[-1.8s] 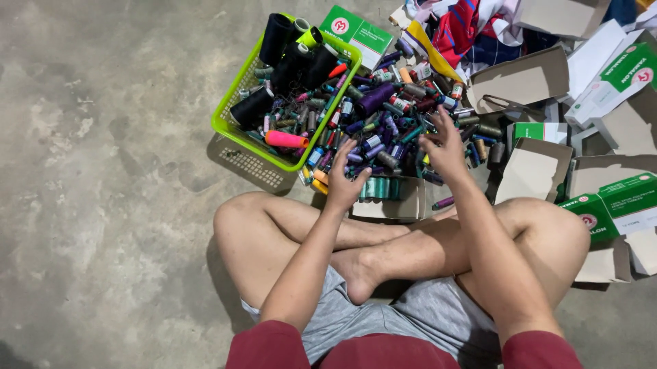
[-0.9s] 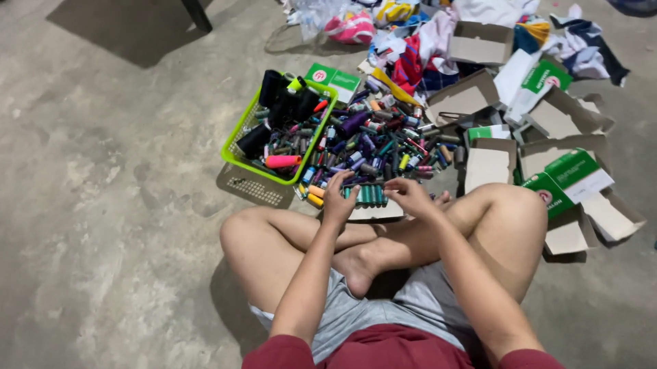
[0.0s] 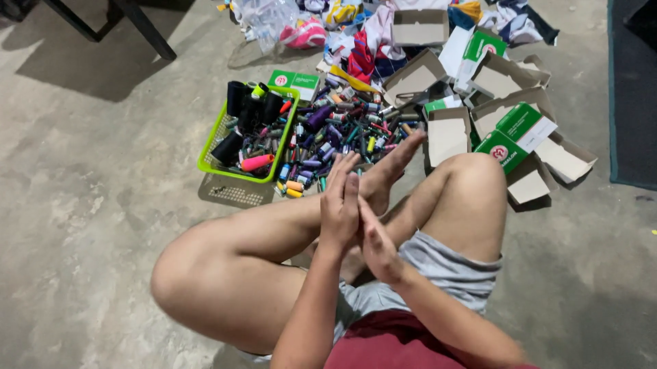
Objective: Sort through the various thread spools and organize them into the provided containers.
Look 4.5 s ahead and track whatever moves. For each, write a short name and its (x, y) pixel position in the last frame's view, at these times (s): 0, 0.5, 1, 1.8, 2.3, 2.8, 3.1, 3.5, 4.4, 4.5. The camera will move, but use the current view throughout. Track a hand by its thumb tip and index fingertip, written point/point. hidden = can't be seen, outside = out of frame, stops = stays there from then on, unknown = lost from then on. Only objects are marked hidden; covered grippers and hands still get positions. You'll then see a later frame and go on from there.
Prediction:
left hand: (354, 175)/(360, 155) (361, 166)/(356, 150) (358, 160)/(356, 150) (344, 168)/(348, 164) (324, 151)/(326, 149) (335, 172)/(339, 167) (341, 164)/(344, 160) (357, 180)/(366, 172) (334, 151)/(334, 146) (339, 159)/(338, 155)
right hand: (374, 222)/(350, 184) (379, 184)/(359, 167) (381, 161)/(372, 146) (375, 157)/(367, 152) (371, 119)/(368, 111) (372, 153)/(377, 157) (373, 169)/(380, 174) (374, 169)/(378, 173) (362, 144)/(358, 145) (364, 153)/(363, 156)

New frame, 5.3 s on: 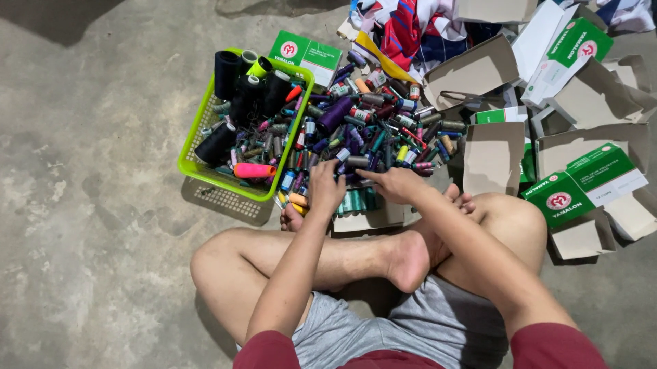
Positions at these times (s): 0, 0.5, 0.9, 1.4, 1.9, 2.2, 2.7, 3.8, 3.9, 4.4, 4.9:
large purple thread cone: (335, 114) (335, 114) (337, 121) (363, 153) (358, 148) (355, 148) (354, 149) (364, 153) (365, 153) (372, 150) (372, 150)
left hand: (343, 177)/(339, 162) (344, 156)/(337, 137) (338, 136)/(325, 125) (341, 160)/(353, 141) (324, 149)/(330, 134) (324, 147)/(326, 133) (321, 137)/(324, 120) (347, 135)/(351, 133) (344, 138)/(346, 129) (347, 147)/(347, 123) (340, 136)/(335, 114)
right hand: (375, 184)/(359, 171) (381, 172)/(383, 152) (385, 171)/(388, 156) (385, 165)/(383, 137) (381, 171)/(373, 145) (379, 170)/(373, 146) (380, 171)/(373, 150) (379, 173)/(381, 156) (379, 170)/(382, 154) (388, 165)/(392, 148) (388, 164)/(391, 148)

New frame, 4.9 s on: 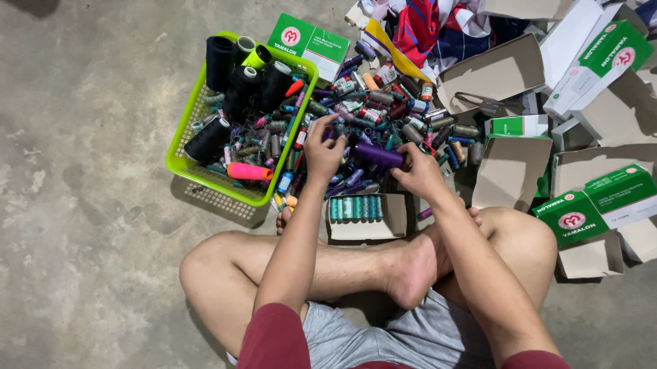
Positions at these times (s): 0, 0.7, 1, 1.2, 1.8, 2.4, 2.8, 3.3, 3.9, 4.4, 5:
large purple thread cone: (378, 156) (377, 161) (374, 164) (374, 164) (374, 164) (377, 156) (372, 157) (374, 157) (375, 151) (378, 143) (365, 147)
left hand: (344, 140)/(340, 116) (323, 167)/(313, 153) (329, 178)/(329, 184) (348, 186)/(343, 185) (354, 196)/(349, 187) (356, 130)/(355, 119) (351, 105)/(348, 87) (351, 135)/(342, 125) (337, 167)/(329, 155) (342, 169)/(336, 154) (337, 162)/(332, 158)
right hand: (394, 172)/(398, 153) (402, 174)/(410, 156) (392, 182)/(394, 174) (378, 198)/(374, 182) (388, 169)/(391, 163) (394, 172)/(399, 153) (388, 178)/(390, 158) (392, 176)/(393, 157) (399, 161)/(400, 143) (400, 158)/(403, 140) (392, 170)/(387, 137)

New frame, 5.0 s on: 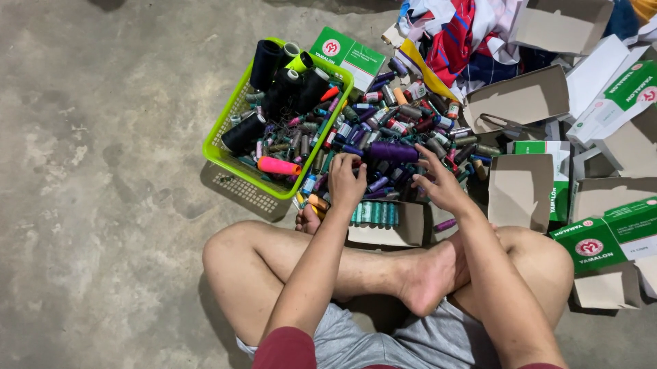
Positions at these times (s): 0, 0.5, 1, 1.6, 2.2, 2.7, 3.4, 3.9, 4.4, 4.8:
large purple thread cone: (393, 153) (395, 175) (398, 174) (403, 159) (401, 157) (403, 152) (404, 140) (418, 142) (433, 118) (433, 118)
left hand: (363, 166)/(359, 161) (357, 175)/(357, 164) (364, 170)/(358, 157) (355, 158)/(348, 157) (362, 155)/(363, 145) (372, 150)/(368, 139) (365, 149)/(368, 133) (399, 147)/(400, 136) (384, 134)/(390, 122) (387, 140)/(390, 134)
right hand: (418, 176)/(416, 145) (412, 187)/(413, 166) (402, 199)/(409, 182) (421, 173)/(424, 174) (417, 174)/(418, 161) (417, 169)/(425, 161) (418, 172)/(415, 155) (424, 163)/(424, 151) (434, 159)/(434, 150) (425, 164)/(420, 152)

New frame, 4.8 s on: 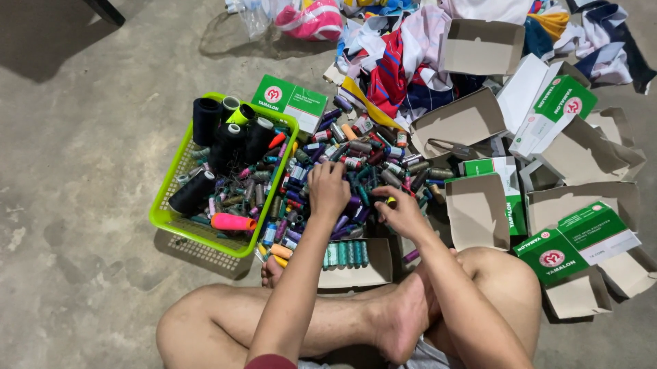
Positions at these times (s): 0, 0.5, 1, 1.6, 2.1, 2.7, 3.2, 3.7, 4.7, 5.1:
left hand: (341, 182)/(342, 175) (371, 186)/(373, 166) (377, 170)/(375, 159) (346, 155)/(338, 146) (362, 180)/(363, 175) (362, 174)/(367, 162) (371, 184)/(374, 172) (368, 190)/(367, 180) (338, 264)/(335, 255) (341, 266)/(339, 252)
right hand: (379, 204)/(373, 191) (394, 196)/(399, 179) (391, 198)/(391, 187) (386, 202)/(382, 191) (390, 198)/(387, 189) (388, 199)/(387, 192) (389, 199)/(386, 193) (391, 199)/(387, 194) (358, 268)/(354, 249) (361, 260)/(355, 255)

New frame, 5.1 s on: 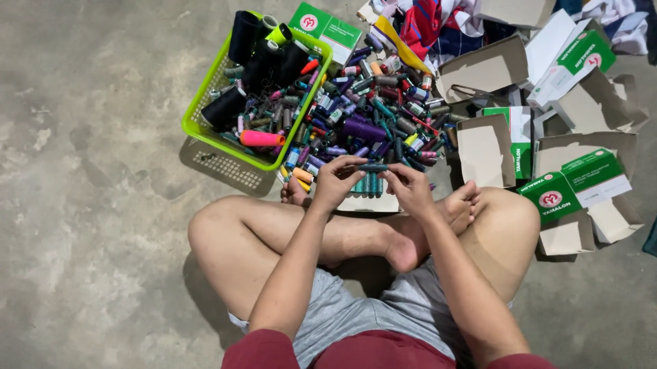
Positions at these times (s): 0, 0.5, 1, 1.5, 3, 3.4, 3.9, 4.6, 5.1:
small dark teal thread spool: (373, 167) (372, 159) (369, 161) (371, 159) (375, 156) (379, 150) (373, 155) (378, 151) (383, 174)
left hand: (367, 173)/(367, 159) (370, 172)/(363, 145) (371, 169)/(368, 153) (372, 167)/(371, 162) (372, 168)/(362, 134) (370, 170)/(375, 164) (367, 163)/(367, 144) (354, 180)/(365, 153) (336, 146)/(342, 161)
right hand: (385, 172)/(380, 167) (386, 163)/(377, 161) (380, 163)/(374, 159) (378, 163)/(375, 153) (382, 161)/(382, 154) (391, 156)/(388, 152) (384, 160)/(382, 154) (391, 157)/(389, 150) (401, 151)/(400, 145)

